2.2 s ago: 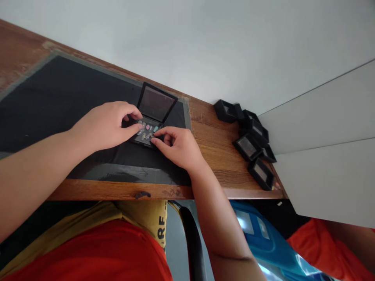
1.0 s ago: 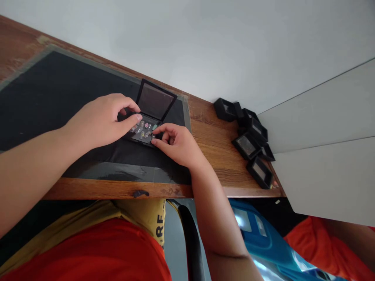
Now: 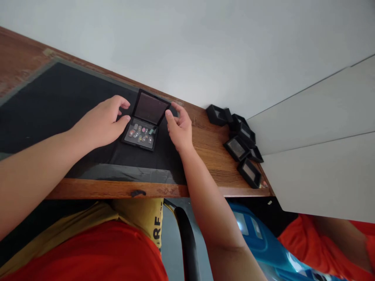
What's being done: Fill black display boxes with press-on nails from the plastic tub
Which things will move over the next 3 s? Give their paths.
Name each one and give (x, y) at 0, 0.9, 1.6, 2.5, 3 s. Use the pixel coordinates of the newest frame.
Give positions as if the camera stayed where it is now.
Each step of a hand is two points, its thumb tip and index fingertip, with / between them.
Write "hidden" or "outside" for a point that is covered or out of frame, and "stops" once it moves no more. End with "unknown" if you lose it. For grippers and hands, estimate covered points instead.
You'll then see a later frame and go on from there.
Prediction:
black display box with press-on nails: (141, 134) (137, 142) (139, 142) (144, 138) (147, 127)
right hand: (164, 111)/(168, 104) (155, 140)/(154, 133) (149, 152)/(153, 148) (166, 118)/(169, 126) (171, 118)/(173, 126)

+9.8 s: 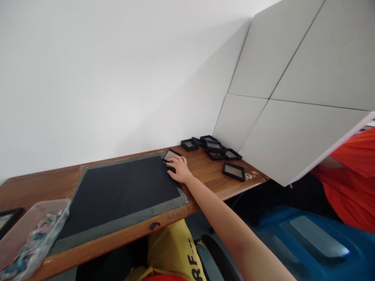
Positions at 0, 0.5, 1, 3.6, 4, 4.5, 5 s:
empty black display box: (172, 157) (169, 162) (170, 161) (146, 160) (140, 165) (139, 169) (137, 169)
right hand: (168, 172)/(165, 164) (166, 169)/(176, 154) (171, 159)/(171, 155) (145, 152)/(148, 162) (141, 161)/(145, 170) (142, 172)/(145, 174) (142, 171)/(144, 166)

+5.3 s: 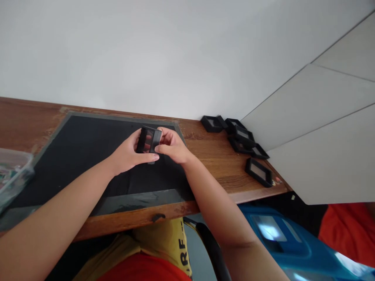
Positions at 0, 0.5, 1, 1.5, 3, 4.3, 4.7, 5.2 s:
empty black display box: (149, 143) (148, 141) (148, 139) (147, 139) (145, 135) (141, 143) (147, 137) (146, 137)
left hand: (160, 156)/(155, 137) (158, 152)/(155, 136) (154, 147)/(153, 131) (153, 145)/(153, 133) (140, 148)/(136, 146) (141, 142)/(144, 131) (149, 143)/(144, 144) (146, 145)/(143, 140)
right hand: (152, 149)/(159, 141) (150, 144)/(159, 139) (147, 141)/(159, 136) (144, 143)/(156, 138) (145, 151)/(147, 147) (142, 151)/(151, 153) (147, 141)/(155, 144) (148, 141)/(154, 146)

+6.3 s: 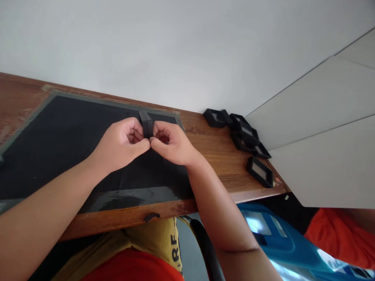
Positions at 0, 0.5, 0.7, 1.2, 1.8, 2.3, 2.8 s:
empty black display box: (146, 127) (150, 130) (149, 130) (150, 128) (175, 130) (177, 155) (176, 153)
left hand: (148, 142)/(142, 139) (152, 140)/(147, 144) (149, 133)/(145, 143) (151, 130)/(137, 145) (147, 122)/(147, 143) (156, 145)/(148, 143) (170, 168)/(166, 132)
right hand: (150, 141)/(159, 141) (152, 144)/(154, 143) (148, 145)/(151, 142) (149, 142)/(158, 138) (169, 132)/(172, 130) (176, 167)/(166, 134) (176, 175)/(165, 133)

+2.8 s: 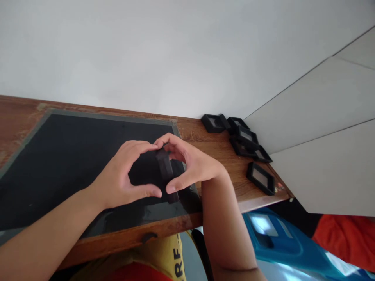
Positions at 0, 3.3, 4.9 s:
empty black display box: (167, 175) (180, 193) (145, 159)
right hand: (168, 198)/(158, 151) (219, 145)/(187, 182) (149, 142)/(154, 145)

